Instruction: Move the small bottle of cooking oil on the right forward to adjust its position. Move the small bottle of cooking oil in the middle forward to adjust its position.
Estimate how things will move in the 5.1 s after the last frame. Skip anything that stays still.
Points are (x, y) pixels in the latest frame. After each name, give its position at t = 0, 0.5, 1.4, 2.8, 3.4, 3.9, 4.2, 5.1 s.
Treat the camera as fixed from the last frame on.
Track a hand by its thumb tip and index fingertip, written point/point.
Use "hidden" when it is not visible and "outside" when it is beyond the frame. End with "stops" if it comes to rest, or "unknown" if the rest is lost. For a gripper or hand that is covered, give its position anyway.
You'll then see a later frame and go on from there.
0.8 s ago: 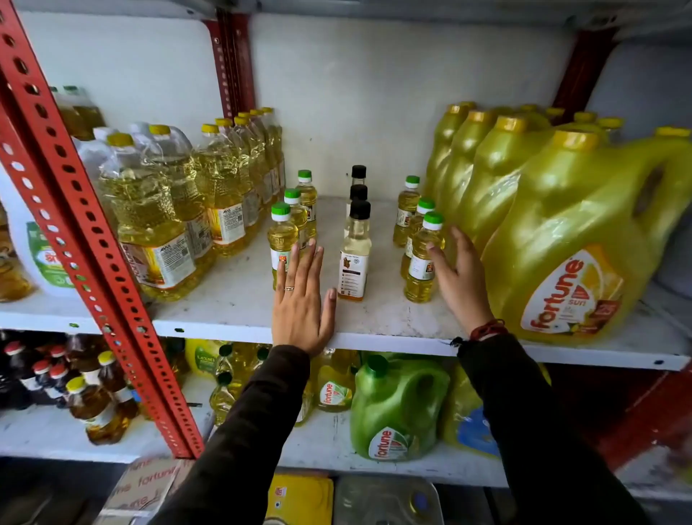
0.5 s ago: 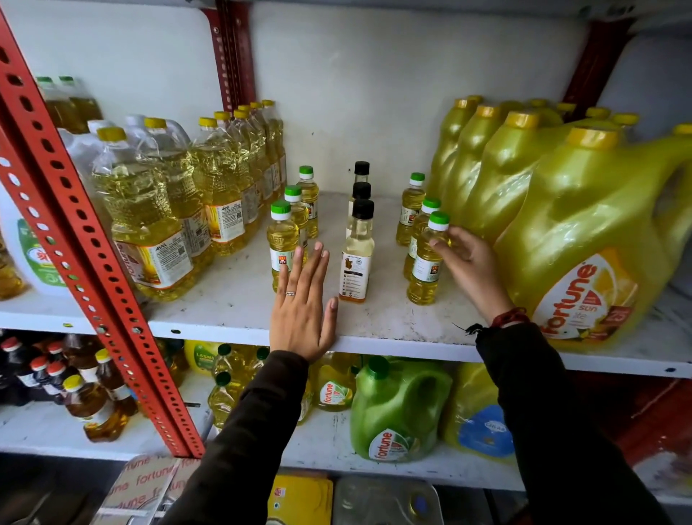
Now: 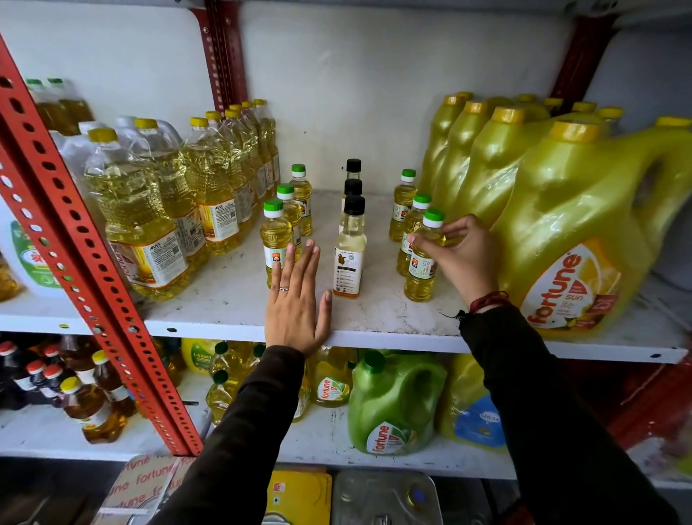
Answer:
small green-capped oil bottle: (425, 258) (423, 258) (433, 277) (439, 284) (442, 279) stops
small black-capped oil bottle: (350, 250) (350, 250) (350, 250) (350, 250) (350, 250) (348, 252) (348, 251) (353, 275)
right hand: (409, 237)/(440, 230) (416, 242)/(434, 230) (427, 263)/(441, 245) (431, 270)/(449, 249) (358, 239)/(374, 220) (339, 238)/(357, 228) (335, 235)/(347, 230) (345, 250)/(355, 254)

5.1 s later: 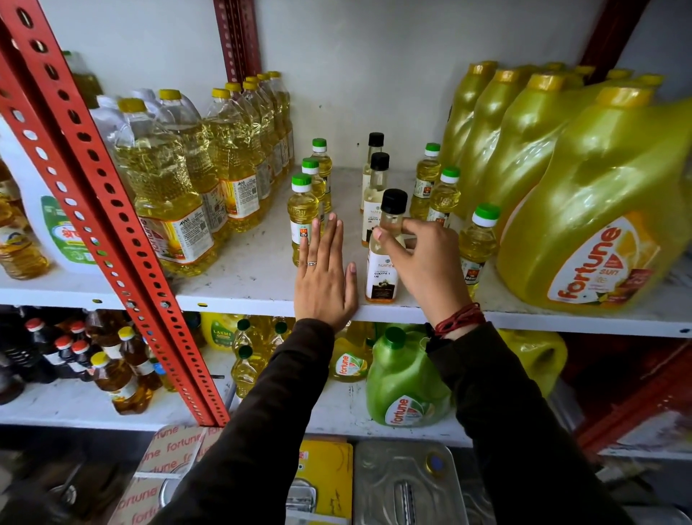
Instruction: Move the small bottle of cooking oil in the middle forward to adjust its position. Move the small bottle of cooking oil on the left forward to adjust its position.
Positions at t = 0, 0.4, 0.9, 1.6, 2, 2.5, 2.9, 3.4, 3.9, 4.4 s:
small green-capped oil bottle: (303, 218) (303, 218) (303, 218) (296, 225) (297, 222) (296, 223) (292, 230) (286, 248) stops
left hand: (352, 262)/(334, 221) (353, 262)/(333, 221) (319, 265)/(304, 225) (271, 265)/(256, 224) stops
right hand: (379, 224)/(387, 228) (377, 225)/(389, 230) (378, 176)/(412, 147) (291, 209)/(298, 200) (278, 199)/(312, 198) (283, 203)/(297, 198) (279, 211)/(293, 204) (270, 226)/(291, 214) (271, 227)/(293, 216) (272, 224)/(294, 209)

